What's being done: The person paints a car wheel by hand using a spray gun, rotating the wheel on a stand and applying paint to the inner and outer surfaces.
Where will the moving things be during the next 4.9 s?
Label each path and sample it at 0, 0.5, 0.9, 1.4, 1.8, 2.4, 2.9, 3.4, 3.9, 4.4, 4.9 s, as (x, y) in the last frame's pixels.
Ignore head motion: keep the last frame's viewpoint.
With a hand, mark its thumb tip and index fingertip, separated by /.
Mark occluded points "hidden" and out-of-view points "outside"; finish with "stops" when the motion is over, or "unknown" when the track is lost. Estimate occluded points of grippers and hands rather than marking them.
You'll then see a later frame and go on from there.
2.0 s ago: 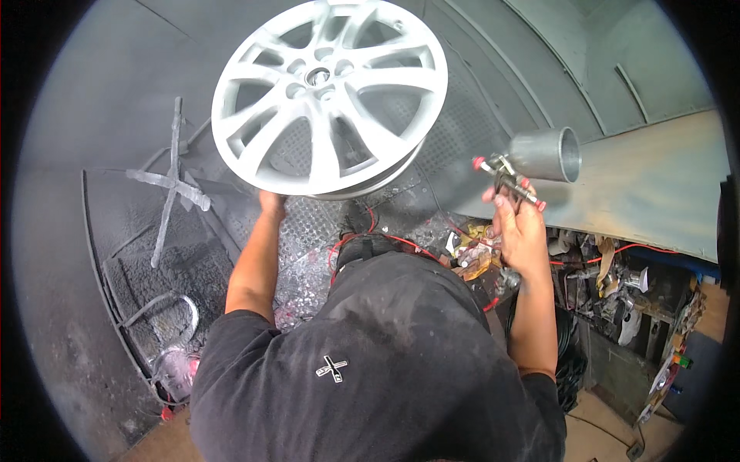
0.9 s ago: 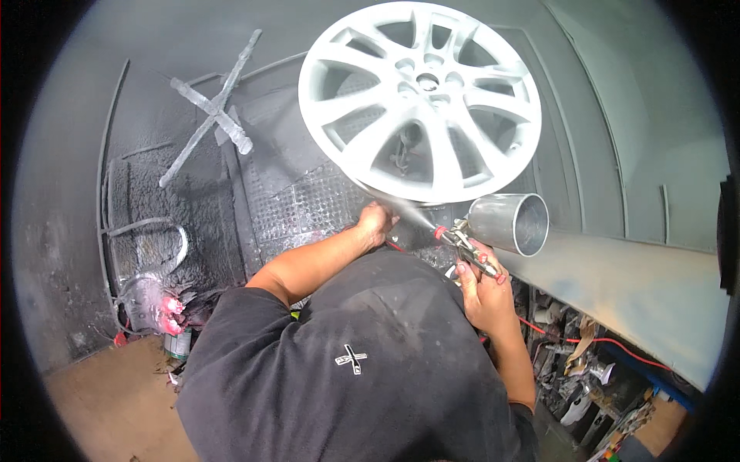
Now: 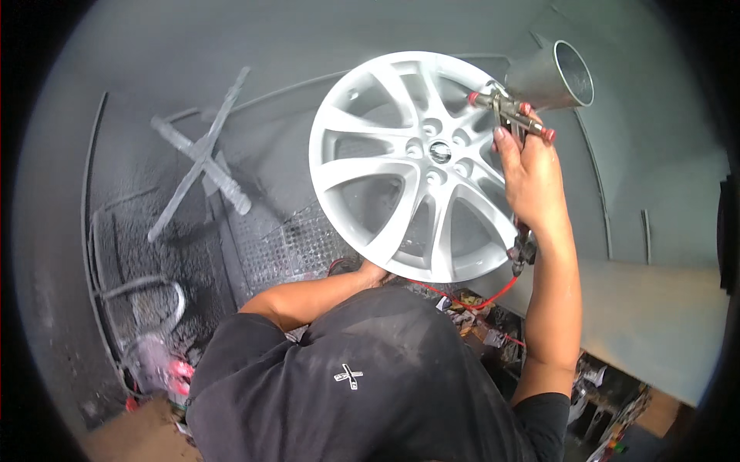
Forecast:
silver alloy car wheel: (430, 159) (420, 157) (406, 150) (416, 149) (418, 151) (421, 154) (420, 157) (416, 154) (413, 159) (412, 165) (404, 169)
metal spray gun with paint cup: (518, 104) (598, 258) (537, 321) (576, 295) (584, 287) (592, 277) (597, 220) (620, 232) (562, 247) (601, 273) (526, 288)
left hand: (402, 248)/(407, 250) (409, 258)/(414, 258) (351, 224)/(354, 231) (353, 159)/(359, 164) (358, 172)/(365, 176) (333, 181)/(342, 181) (357, 236)/(365, 237) (334, 214)/(336, 212) (339, 231)/(348, 231) (317, 215)/(329, 217) (326, 236)/(337, 237)
right hand: (502, 133)/(506, 124) (575, 276)/(577, 265) (521, 337)/(522, 323) (559, 306)/(562, 297) (568, 298)/(568, 293) (574, 308)/(576, 286) (577, 247)/(576, 252) (601, 245)/(596, 254) (539, 279)/(537, 282) (576, 288)/(581, 286) (503, 314)/(504, 310)

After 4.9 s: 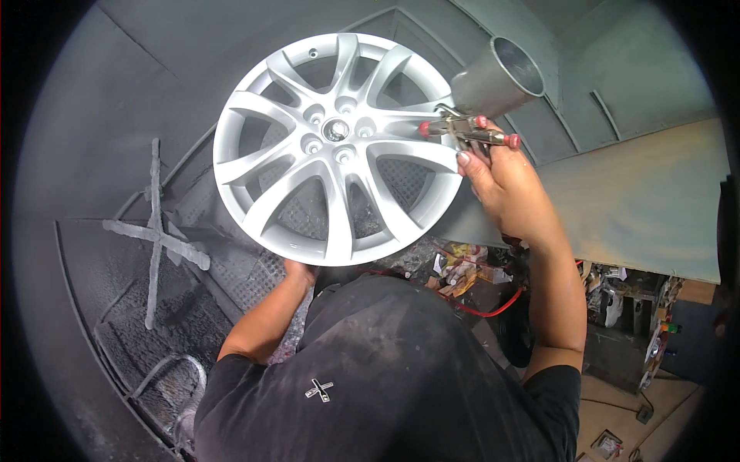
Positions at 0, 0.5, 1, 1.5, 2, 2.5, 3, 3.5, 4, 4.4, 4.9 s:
metal spray gun with paint cup: (472, 115) (526, 106) (463, 128) (513, 109) (497, 110) (470, 137) (498, 126) (505, 149) (536, 202) (526, 233) (534, 240)
left hand: (299, 234)/(310, 233) (282, 211)/(292, 209) (292, 225)/(300, 222) (273, 214)/(281, 210) (288, 228)/(296, 223) (268, 214)/(273, 210) (269, 213)/(270, 208) (348, 254)/(351, 255) (299, 227)/(305, 223) (379, 248)/(382, 249) (357, 240)/(356, 238)
right hand: (468, 146)/(472, 154) (509, 134)/(516, 123) (450, 167)/(454, 174) (499, 136)/(504, 127) (484, 140)/(490, 128) (458, 179)/(461, 183) (488, 157)/(492, 155) (491, 183)/(494, 169) (519, 224)/(516, 219) (510, 259)/(507, 244) (521, 267)/(519, 250)

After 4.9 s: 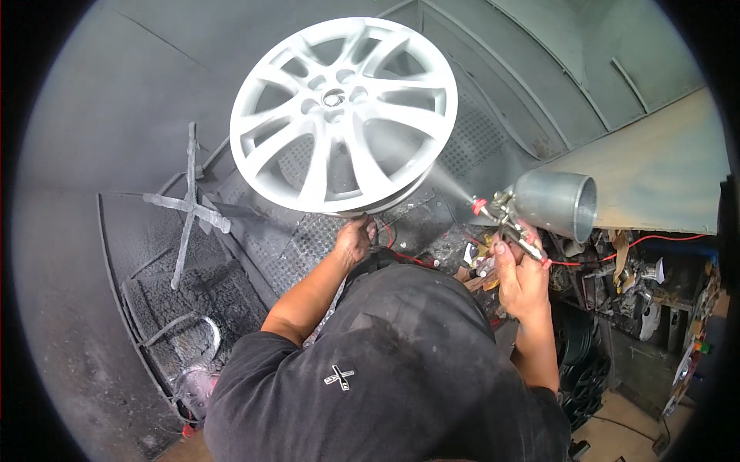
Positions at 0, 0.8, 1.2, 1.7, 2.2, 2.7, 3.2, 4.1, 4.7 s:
silver alloy car wheel: (340, 110) (340, 113) (341, 110) (341, 111) (350, 110) (359, 114) (367, 119) (354, 120) (351, 111)
metal spray gun with paint cup: (520, 217) (533, 220) (495, 230) (536, 200) (362, 189) (287, 52) outside (522, 61) (474, 193)
left hand: (365, 216)/(365, 214) (318, 208)/(330, 205) (427, 240)/(430, 240) (375, 222)/(371, 207) (370, 215)/(374, 208) (353, 205)/(365, 208) (286, 177)/(297, 178) (314, 208)/(326, 207) (370, 239)/(374, 238)
right hand: (501, 247)/(503, 228) (511, 239)/(514, 226) (478, 253)/(478, 237) (517, 223)/(514, 214) (368, 227)/(361, 203) (286, 81)/(295, 77) (382, 13)/(403, 24) (513, 89)/(524, 101) (469, 228)/(468, 211)

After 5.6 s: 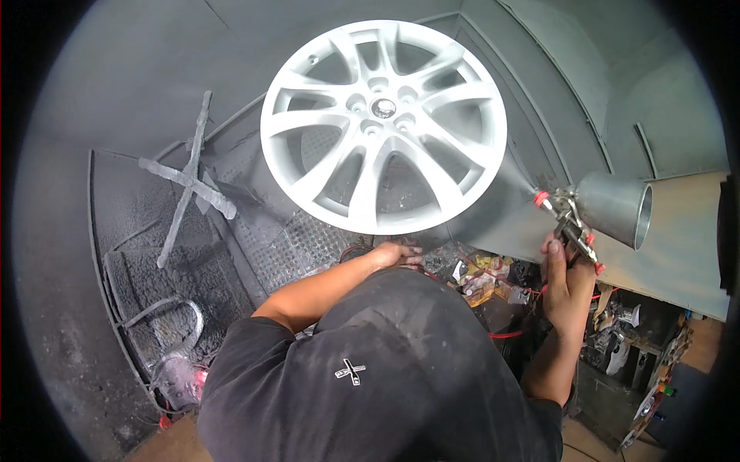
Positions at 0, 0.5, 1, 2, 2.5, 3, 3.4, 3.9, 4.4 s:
metal spray gun with paint cup: (578, 216) (530, 262) (519, 270) (532, 262) (561, 248) (450, 135) (538, 111) (507, 237) (480, 262)
left hand: (410, 250)/(415, 244) (374, 227)/(375, 218) (372, 233)/(370, 218) (365, 233)/(365, 221) (362, 234)/(363, 222) (350, 215)/(357, 213) (354, 221)/(360, 224) (318, 272)/(319, 269) (354, 339)/(347, 344)
right hand: (551, 242)/(548, 244) (509, 296)/(512, 277) (499, 303)/(497, 293) (511, 293)/(511, 285) (541, 273)/(546, 260) (428, 175)/(429, 156) (515, 131)/(526, 116) (494, 250)/(495, 242) (469, 285)/(471, 272)

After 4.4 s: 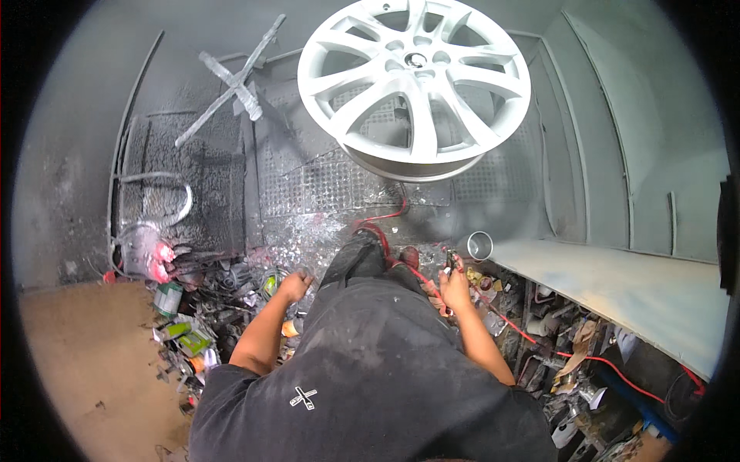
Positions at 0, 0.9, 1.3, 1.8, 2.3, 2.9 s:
metal spray gun with paint cup: (462, 254) (295, 246) (231, 222) (141, 211) (277, 46) (450, 36)
left hand: (312, 279)/(304, 283) (287, 385)/(287, 386) (295, 379)/(297, 379) (275, 384)/(277, 382) (266, 364)/(266, 363) (258, 362)/(257, 360)
right hand: (441, 272)/(449, 261) (293, 278)/(300, 257) (230, 254)/(235, 230) (145, 240)/(146, 226) (261, 75)/(279, 65) (417, 58)/(444, 48)

